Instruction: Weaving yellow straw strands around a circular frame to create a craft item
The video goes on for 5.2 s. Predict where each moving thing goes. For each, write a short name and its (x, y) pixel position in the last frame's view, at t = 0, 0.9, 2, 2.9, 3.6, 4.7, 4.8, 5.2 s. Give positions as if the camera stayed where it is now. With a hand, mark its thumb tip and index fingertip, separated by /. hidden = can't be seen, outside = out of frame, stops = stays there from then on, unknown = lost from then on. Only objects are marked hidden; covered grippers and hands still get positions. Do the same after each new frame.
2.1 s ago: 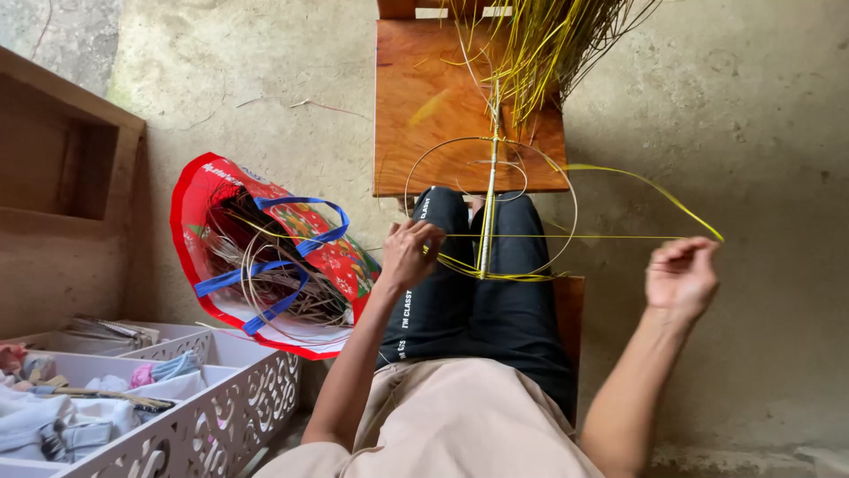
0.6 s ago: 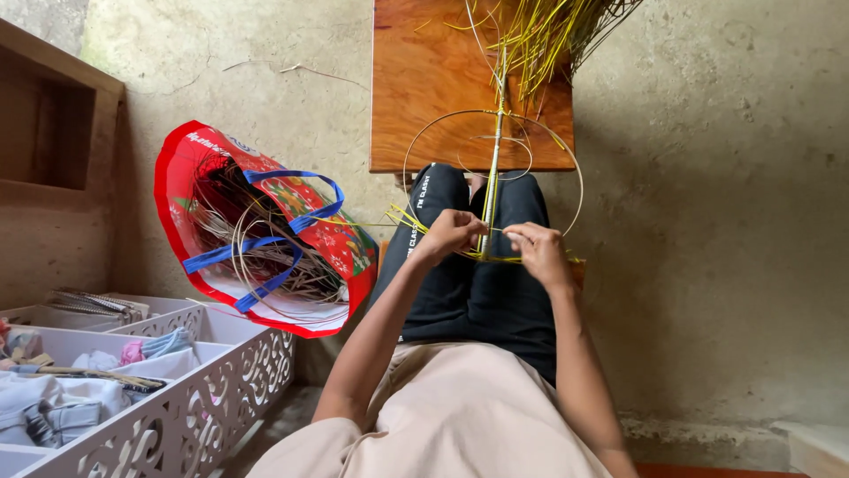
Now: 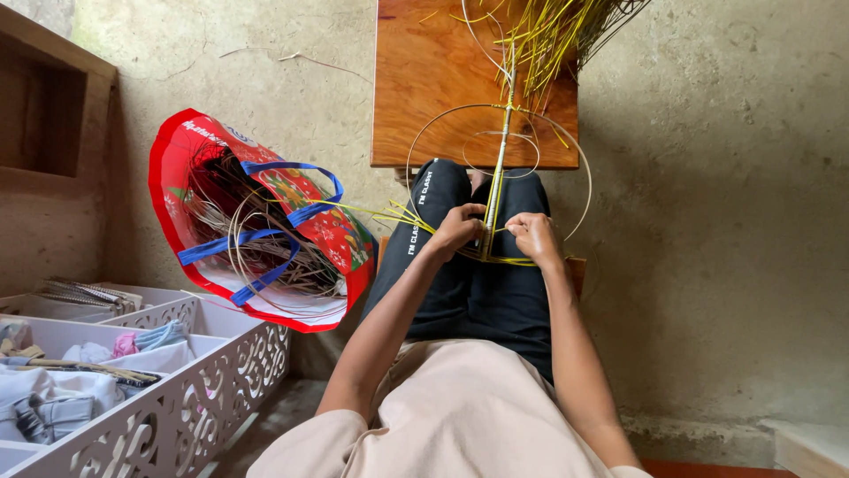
yellow straw strand: (499, 230) (492, 236) (487, 227) (485, 221) (457, 219) (472, 223) (476, 222) (513, 227)
left hand: (487, 224)/(491, 209) (491, 239)/(487, 225) (482, 228)/(479, 230) (483, 226)/(477, 227) (325, 179)/(308, 157) (260, 189)/(274, 174) (270, 180)/(288, 168) (492, 185)/(506, 178)
right hand: (509, 226)/(505, 223) (501, 235)/(495, 233) (495, 228)/(495, 230) (492, 217)/(494, 224) (490, 220)/(494, 223) (611, 216)/(606, 211) (657, 213)/(643, 207) (484, 246)/(482, 249)

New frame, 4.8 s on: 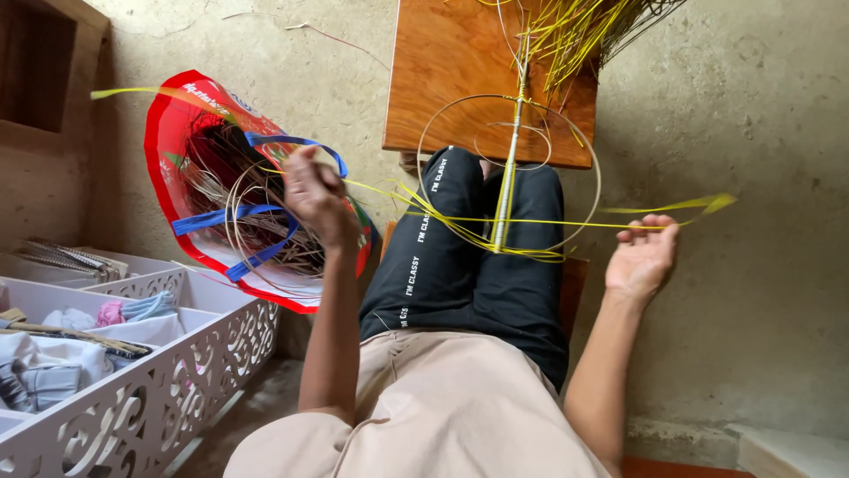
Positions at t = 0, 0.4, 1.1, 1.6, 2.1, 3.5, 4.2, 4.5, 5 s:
circular hoop frame with central spine: (508, 173) (508, 173) (508, 173) (508, 173) (508, 173) (501, 169) (495, 183) stops
yellow straw strand: (500, 220) (536, 229) (542, 246) (558, 261) (558, 241) (543, 238) (514, 231) (493, 229) (491, 232)
left hand: (295, 158)/(314, 148) (522, 185)/(537, 179) (540, 254)/(542, 260) (515, 284)/(512, 291) (526, 256)/(526, 274) (491, 255)/(485, 257) (492, 230)/(491, 228) (483, 227)/(474, 228) (483, 237)/(480, 234)
right hand: (677, 227)/(663, 220) (502, 245)/(500, 248) (611, 190)/(586, 181) (685, 186)/(658, 189) (677, 211)/(658, 151) (684, 221)/(642, 240) (502, 228)/(494, 227) (497, 231)/(494, 231) (497, 233)/(498, 233)

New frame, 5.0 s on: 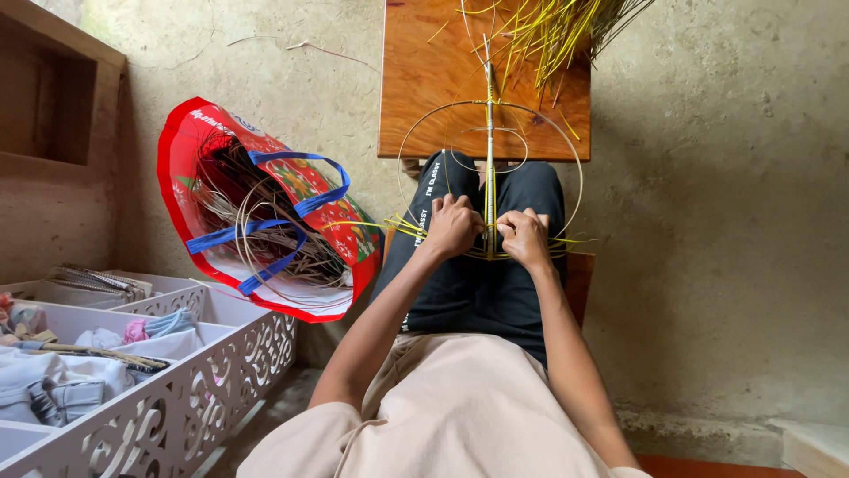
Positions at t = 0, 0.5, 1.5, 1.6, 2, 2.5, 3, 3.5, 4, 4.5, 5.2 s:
circular hoop frame with central spine: (491, 177) (488, 178) (501, 188) (500, 188) (499, 184) (500, 182) (503, 163) (506, 164) (508, 165) stops
yellow straw strand: (490, 226) (442, 226) (489, 249) (489, 258) (493, 262) (491, 262) (493, 239) (497, 238) (497, 240) (496, 246) (493, 247)
left hand: (482, 232)/(478, 229) (356, 233)/(356, 233) (486, 254)/(481, 249) (489, 275)/(484, 251) (487, 269)/(483, 256) (486, 266)/(481, 258) (486, 239)/(482, 240) (493, 236)/(487, 234) (491, 237)/(489, 235) (491, 239)/(485, 240) (485, 253)/(484, 242)
right hand: (496, 227)/(496, 227) (494, 225)/(493, 227) (498, 250)/(500, 249) (498, 251)/(500, 250) (497, 262)/(501, 263) (498, 263)/(502, 266) (502, 241)/(502, 250) (502, 240)/(503, 246) (505, 238)/(503, 241) (505, 251)/(502, 249) (497, 251)/(495, 239)

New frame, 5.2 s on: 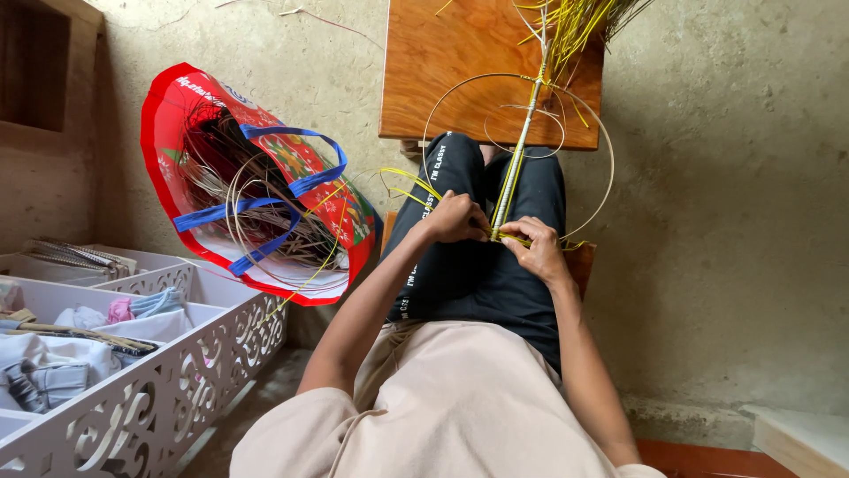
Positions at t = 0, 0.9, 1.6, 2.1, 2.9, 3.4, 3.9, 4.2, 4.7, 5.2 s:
yellow straw strand: hidden hidden hidden (610, 4) (547, 223) (490, 162) (433, 134) (435, 136) (478, 291) hidden
left hand: (487, 242)/(486, 231) (448, 224)/(449, 214) (401, 177)/(390, 154) (430, 151)/(428, 138) (514, 239)/(515, 242) (398, 218)/(409, 222) (432, 185)/(442, 181) (437, 184)/(447, 180) (518, 187)/(497, 145) (590, 119)/(617, 119)
right hand: (500, 241)/(498, 229) (497, 242)/(499, 233) (583, 39)/(581, 25) outside (576, 219)/(572, 223) (728, 197)/(720, 192) (524, 221)/(518, 218) (526, 231)/(520, 233) (499, 297)/(496, 300) (702, 176)/(672, 161)

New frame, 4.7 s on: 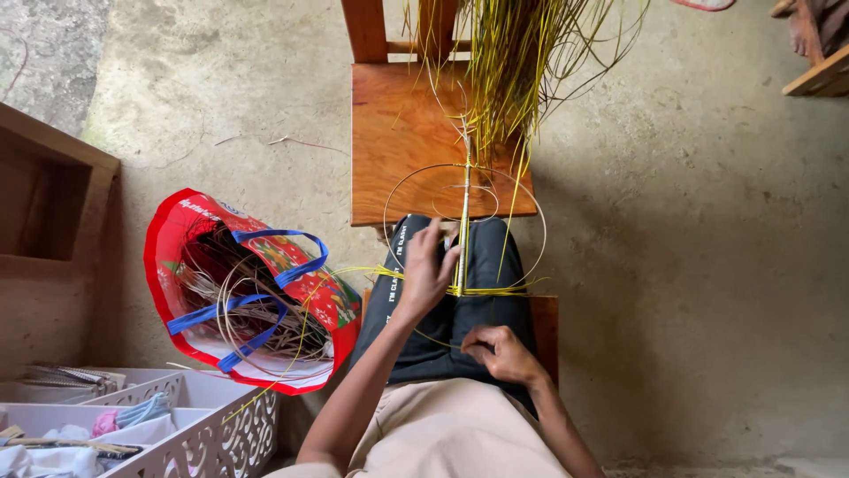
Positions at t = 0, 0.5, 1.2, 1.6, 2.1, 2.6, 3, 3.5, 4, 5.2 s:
yellow straw strand: hidden hidden (574, 175) (493, 328) (498, 246) (540, 343) (436, 243) (512, 244) (548, 247) (511, 281)
left hand: (461, 247)/(439, 217) (493, 186)/(514, 183) (487, 216)/(489, 197) (493, 259)/(502, 249) (427, 251)/(436, 253) (474, 261)/(485, 265) (478, 285)/(480, 282) (318, 237)/(322, 239) (458, 239)/(466, 238) (535, 346)/(535, 352)
right hand: (464, 347)/(462, 350) (582, 214)/(562, 207) (634, 89)/(617, 89) (479, 300)/(483, 301) (563, 243)/(556, 248) (525, 278)/(514, 254) (504, 277)/(489, 263) (758, 268)/(737, 261) (538, 279)/(525, 293) (492, 255)/(482, 250)

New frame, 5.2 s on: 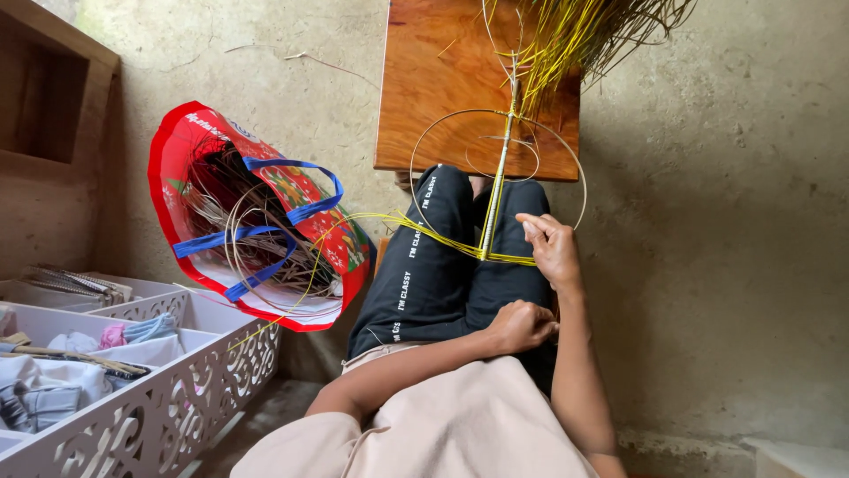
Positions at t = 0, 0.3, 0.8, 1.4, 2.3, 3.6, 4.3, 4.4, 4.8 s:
yellow straw strand: (541, 252) (508, 236) (500, 239) (478, 229) (473, 225) (502, 233) (494, 282) (500, 282) (537, 263)
left hand: (554, 323)/(553, 328) (527, 304)/(530, 298) (484, 237)/(482, 235) (446, 217)/(448, 216) (448, 200)/(448, 205) (371, 171)/(377, 176) (493, 197)/(503, 198) (517, 229)/(524, 230) (511, 280)/(512, 276)
right hand: (526, 222)/(516, 216) (515, 236)/(513, 236) (508, 238)/(509, 244) (502, 240)/(499, 242) (496, 238)/(492, 238) (603, 240)/(586, 235) (497, 248)/(489, 234) (533, 217)/(510, 200) (621, 179)/(586, 185)

